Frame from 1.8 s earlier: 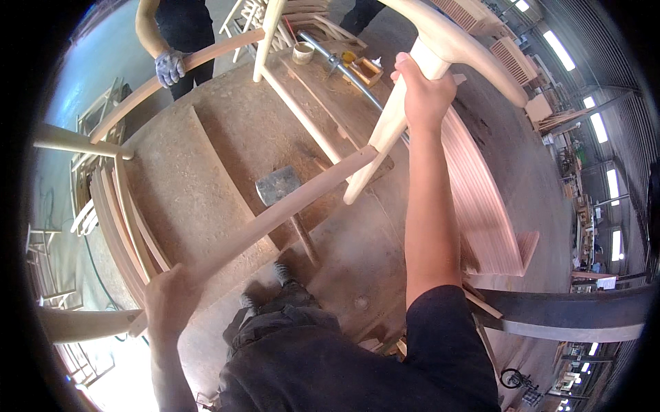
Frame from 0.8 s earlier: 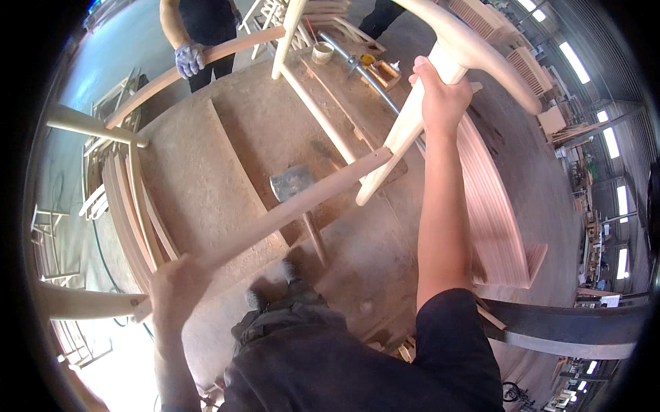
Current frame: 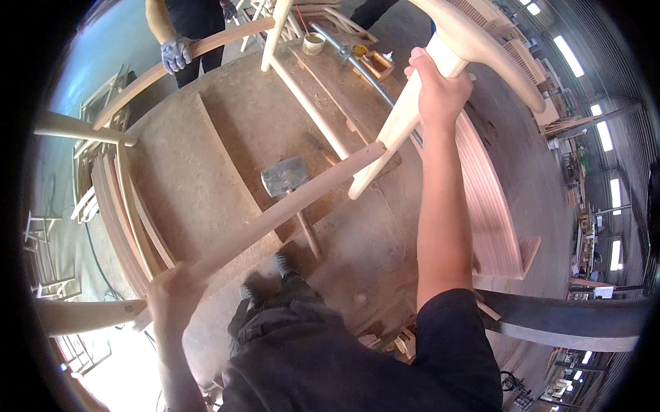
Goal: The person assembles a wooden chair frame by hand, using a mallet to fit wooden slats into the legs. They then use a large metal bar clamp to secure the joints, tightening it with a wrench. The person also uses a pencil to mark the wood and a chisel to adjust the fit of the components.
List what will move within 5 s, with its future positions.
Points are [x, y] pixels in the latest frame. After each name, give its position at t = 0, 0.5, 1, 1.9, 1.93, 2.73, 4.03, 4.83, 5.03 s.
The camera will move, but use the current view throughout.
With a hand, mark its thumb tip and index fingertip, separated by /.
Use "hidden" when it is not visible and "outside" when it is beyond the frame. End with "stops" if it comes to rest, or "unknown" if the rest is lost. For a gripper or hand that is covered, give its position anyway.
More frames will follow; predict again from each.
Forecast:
reddish wooden cross rail: [276, 214] [282, 221] [281, 224] [230, 190] [230, 170] [220, 285] [216, 262] [226, 243] [223, 243]
pale wooden chair side frame: [82, 316] [82, 316] [82, 316] [82, 316] [82, 316] [82, 316] [64, 319] [76, 315] [76, 315]
left hand: [203, 284]/[193, 278] [215, 292]/[201, 287] [216, 302]/[203, 297] [228, 280]/[208, 270] [235, 278]/[211, 264] [77, 338]/[76, 295] [79, 316]/[89, 296] [169, 337]/[163, 334] [246, 288]/[218, 269]
right hand: [418, 54]/[420, 55] [416, 51]/[418, 54] [420, 52]/[424, 52] [207, 259]/[224, 211] [204, 246]/[225, 203] [274, 284]/[275, 261] [253, 253]/[261, 230] [254, 249]/[260, 223] [257, 242]/[260, 221]

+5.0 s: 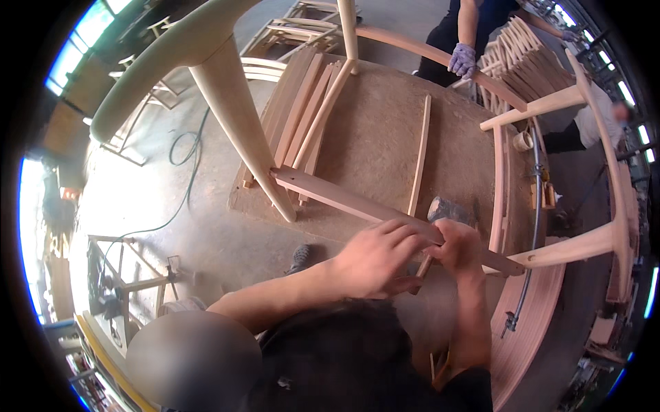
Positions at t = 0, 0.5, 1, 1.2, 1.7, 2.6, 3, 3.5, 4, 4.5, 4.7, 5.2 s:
reddish wooden cross rail: [397, 219] [399, 227] [411, 235] [411, 233] [418, 230] [420, 226] [420, 227] [421, 230] [421, 231] [411, 222] stops
pale wooden chair side frame: [572, 248] [572, 248] [581, 241] [583, 242] [590, 242] [594, 244] [597, 245] [599, 243] [589, 250] [583, 257] [588, 255] [588, 256]
pale wooden chair side frame: [232, 108] [232, 108] [232, 108] [232, 108] [232, 108] [232, 108] [232, 108] [232, 108] [232, 108] [232, 108] [232, 108] [223, 90]
left hand: [418, 268]/[428, 239] [429, 235]/[440, 218] [459, 248]/[465, 240] [458, 252]/[464, 242] [459, 248]/[468, 237] [459, 241]/[467, 232] [459, 239]/[466, 231] [465, 239]/[471, 233] [462, 248]/[471, 226] [257, 234]/[253, 228] [190, 188]/[183, 159] [258, 107]/[256, 93]
right hand: [424, 243]/[438, 233] [542, 262]/[548, 263] [557, 236]/[563, 229] [557, 239]/[565, 230] [560, 242]/[568, 231] [558, 241]/[570, 231] [558, 243]/[569, 231] [561, 243]/[570, 231] [562, 245]/[568, 233] [576, 251]/[573, 241] [579, 249]/[574, 241] [580, 248]/[572, 248]

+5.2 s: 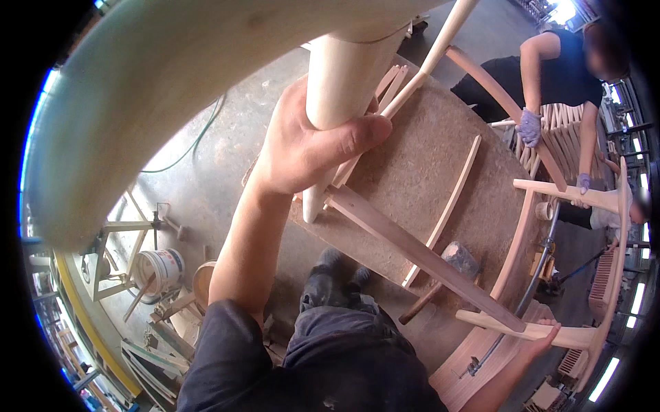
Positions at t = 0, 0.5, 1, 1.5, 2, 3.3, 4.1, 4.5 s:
pale wooden chair side frame: [340, 82] [335, 91] [298, 125] [278, 94] [291, 100] stops
long metal pipe clamp: [536, 276] [536, 276] [536, 276] [536, 276] [536, 276] [553, 330] [484, 345] [384, 353]
left hand: [390, 136]/[372, 101] [372, 126]/[360, 99] [255, 79]/[293, 68] [247, 95]/[288, 95] [261, 132]/[276, 122] [480, 386]/[486, 368] outside outside
right hand: [560, 325]/[553, 322] [558, 326]/[552, 326] [551, 338]/[548, 313] [544, 315]/[538, 300] [513, 320]/[513, 319] [467, 375]/[461, 377] [492, 401]/[503, 390] [514, 373]/[504, 361]

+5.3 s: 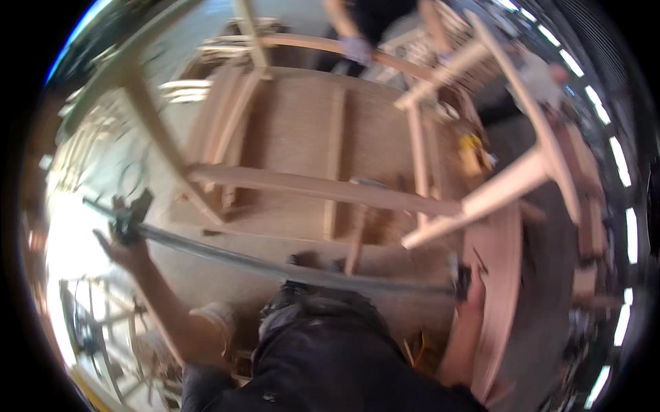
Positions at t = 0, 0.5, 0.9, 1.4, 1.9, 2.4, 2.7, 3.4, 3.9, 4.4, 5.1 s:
long metal pipe clamp: [289, 272] [344, 237] [341, 238] [353, 228] [347, 214] [294, 212] [311, 209] [354, 215] [361, 219] [352, 220] [331, 213]
left hand: [95, 230]/[113, 204] [124, 193]/[134, 187] [115, 212]/[130, 194] [119, 199]/[134, 187] [137, 203]/[145, 188] [152, 197]/[156, 190] [150, 199]/[156, 190] [134, 177]/[143, 168] [144, 169]/[141, 166] [131, 175]/[139, 166] [170, 176]/[172, 170]
right hand: [477, 262]/[462, 260] [493, 232]/[479, 232] [486, 234]/[475, 233] [492, 222]/[487, 222] [486, 215]/[481, 210] [498, 217]/[488, 211] [495, 219]/[485, 212] [486, 215]/[478, 211] [488, 214]/[481, 212] [485, 215]/[479, 211] [507, 239]/[503, 229]

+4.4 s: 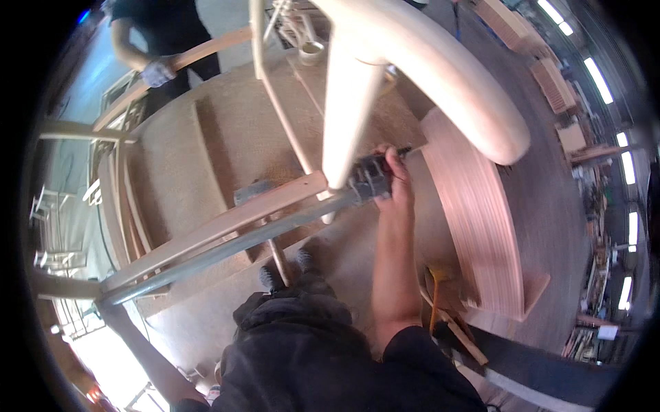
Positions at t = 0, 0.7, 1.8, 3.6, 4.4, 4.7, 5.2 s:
reddish wooden cross rail: [217, 227] [217, 227] [224, 224] [215, 233] [213, 208] [209, 218] [215, 222]
long metal pipe clamp: [232, 247] [208, 257] [211, 252] [227, 257] [226, 242] [216, 250] [227, 245]
left hand: [97, 300]/[97, 289] [112, 289]/[111, 283] [270, 226]/[262, 213] [329, 208]/[324, 193] [325, 203]/[320, 189] [326, 202]/[320, 185] [326, 203]/[321, 193]
right hand: [390, 151]/[381, 150] [444, 160]/[435, 148] [396, 133]/[398, 137] [387, 146]/[394, 159] [440, 171]/[437, 180] [433, 144]/[425, 142] [390, 135]/[383, 146]

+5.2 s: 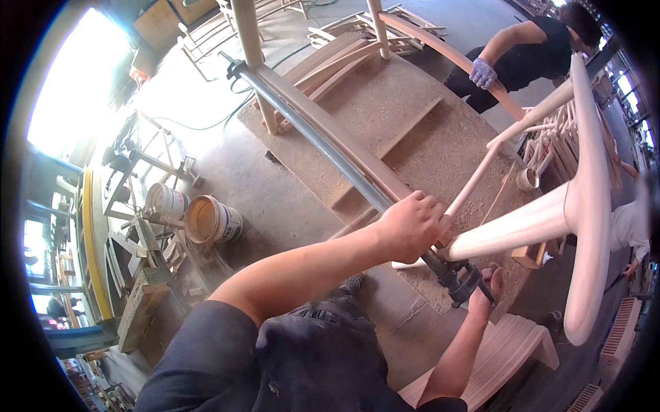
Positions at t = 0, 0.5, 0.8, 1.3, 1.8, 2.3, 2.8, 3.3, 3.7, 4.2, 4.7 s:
reddish wooden cross rail: [356, 150] [355, 147] [350, 142] [352, 145] [362, 152] [359, 154] [358, 151] [359, 152] [347, 135] [352, 134] [345, 136]
long metal pipe clamp: [345, 167] [344, 161] [343, 159] [339, 161] [349, 171] [354, 171] [354, 170] [354, 169] [347, 152] [350, 148] [335, 145]
left hand: [428, 235]/[435, 227] [429, 233]/[434, 225] [430, 235]/[436, 224] [428, 236]/[433, 227] [422, 231]/[432, 222] [426, 233]/[432, 226] [424, 232]/[432, 223] [429, 234]/[434, 229] [427, 236]/[436, 225] [424, 229]/[430, 216] [416, 226]/[423, 213]
right hand: [499, 268]/[487, 267] [493, 317]/[483, 309] [491, 307]/[508, 301] [515, 267]/[510, 261] [482, 286]/[488, 275] [494, 289]/[478, 308] [472, 305]/[492, 301] [510, 284]/[501, 283] [517, 265]/[517, 276] [492, 286]/[488, 290] [488, 297]/[491, 285]

